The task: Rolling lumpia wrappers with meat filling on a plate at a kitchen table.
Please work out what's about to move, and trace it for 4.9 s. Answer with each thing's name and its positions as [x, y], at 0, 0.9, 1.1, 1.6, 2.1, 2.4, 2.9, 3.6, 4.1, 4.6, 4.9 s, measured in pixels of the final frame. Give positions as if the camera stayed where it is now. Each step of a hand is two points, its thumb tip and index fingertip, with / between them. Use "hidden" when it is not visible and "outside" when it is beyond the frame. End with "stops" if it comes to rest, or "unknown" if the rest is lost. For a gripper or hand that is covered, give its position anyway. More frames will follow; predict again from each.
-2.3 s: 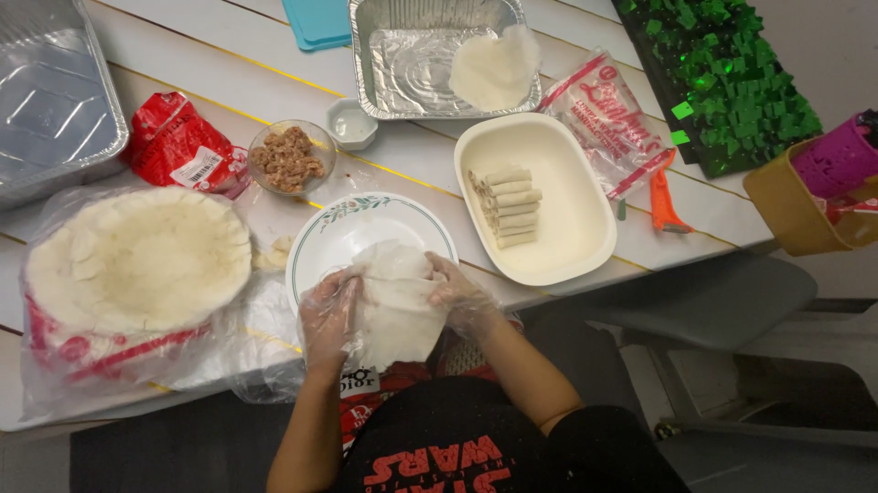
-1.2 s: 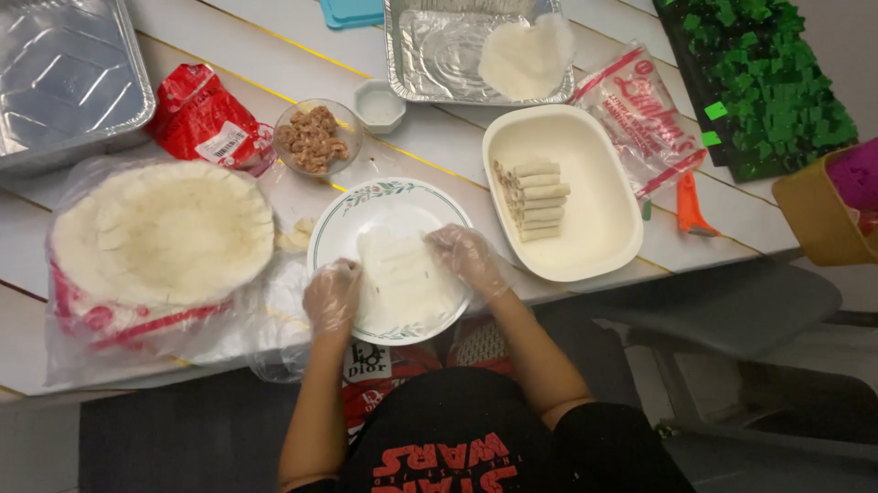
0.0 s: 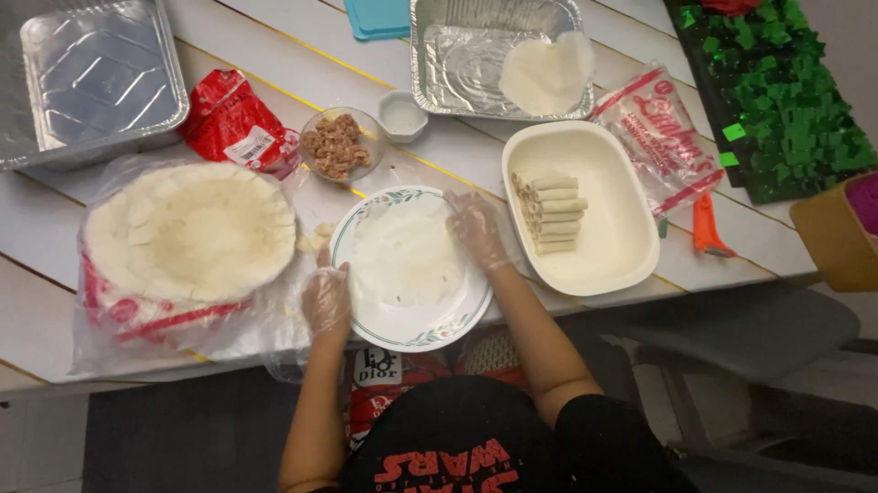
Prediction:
left hand: [351, 265]/[330, 253] [316, 256]/[317, 260] [327, 261]/[321, 262] [347, 255]/[338, 258] [333, 249]/[331, 249] [334, 235]/[332, 225] [329, 237]/[330, 234] stops
right hand: [450, 219]/[446, 196] [438, 247]/[434, 228] [433, 251]/[426, 237] [436, 258]/[431, 242] [430, 228]/[423, 211] [351, 148]/[354, 147] [339, 140]/[342, 130] [341, 141]/[338, 137] [331, 128]/[332, 123] [342, 136]/[339, 135] [336, 133]/[337, 128]

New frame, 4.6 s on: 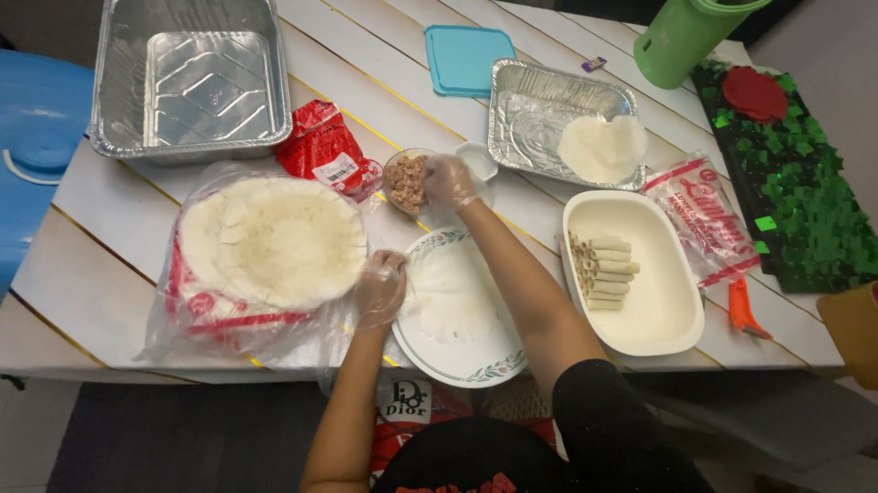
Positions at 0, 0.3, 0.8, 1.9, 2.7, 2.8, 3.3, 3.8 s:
small portion of meat filling: hidden hidden hidden [438, 192] [478, 314] [471, 316] [483, 310] [487, 313]
left hand: [401, 268]/[403, 265] [402, 269]/[405, 266] [400, 268]/[405, 266] [401, 274]/[404, 269] [449, 322]/[445, 312] [461, 327]/[459, 316] [488, 322]/[477, 313] [486, 320]/[475, 319]
right hand: [427, 179]/[424, 177] [429, 176]/[428, 172] [436, 172]/[434, 172] [440, 192]/[437, 178] [482, 325]/[475, 309] [486, 320]/[479, 309] [485, 320]/[486, 312] [500, 315]/[498, 314]

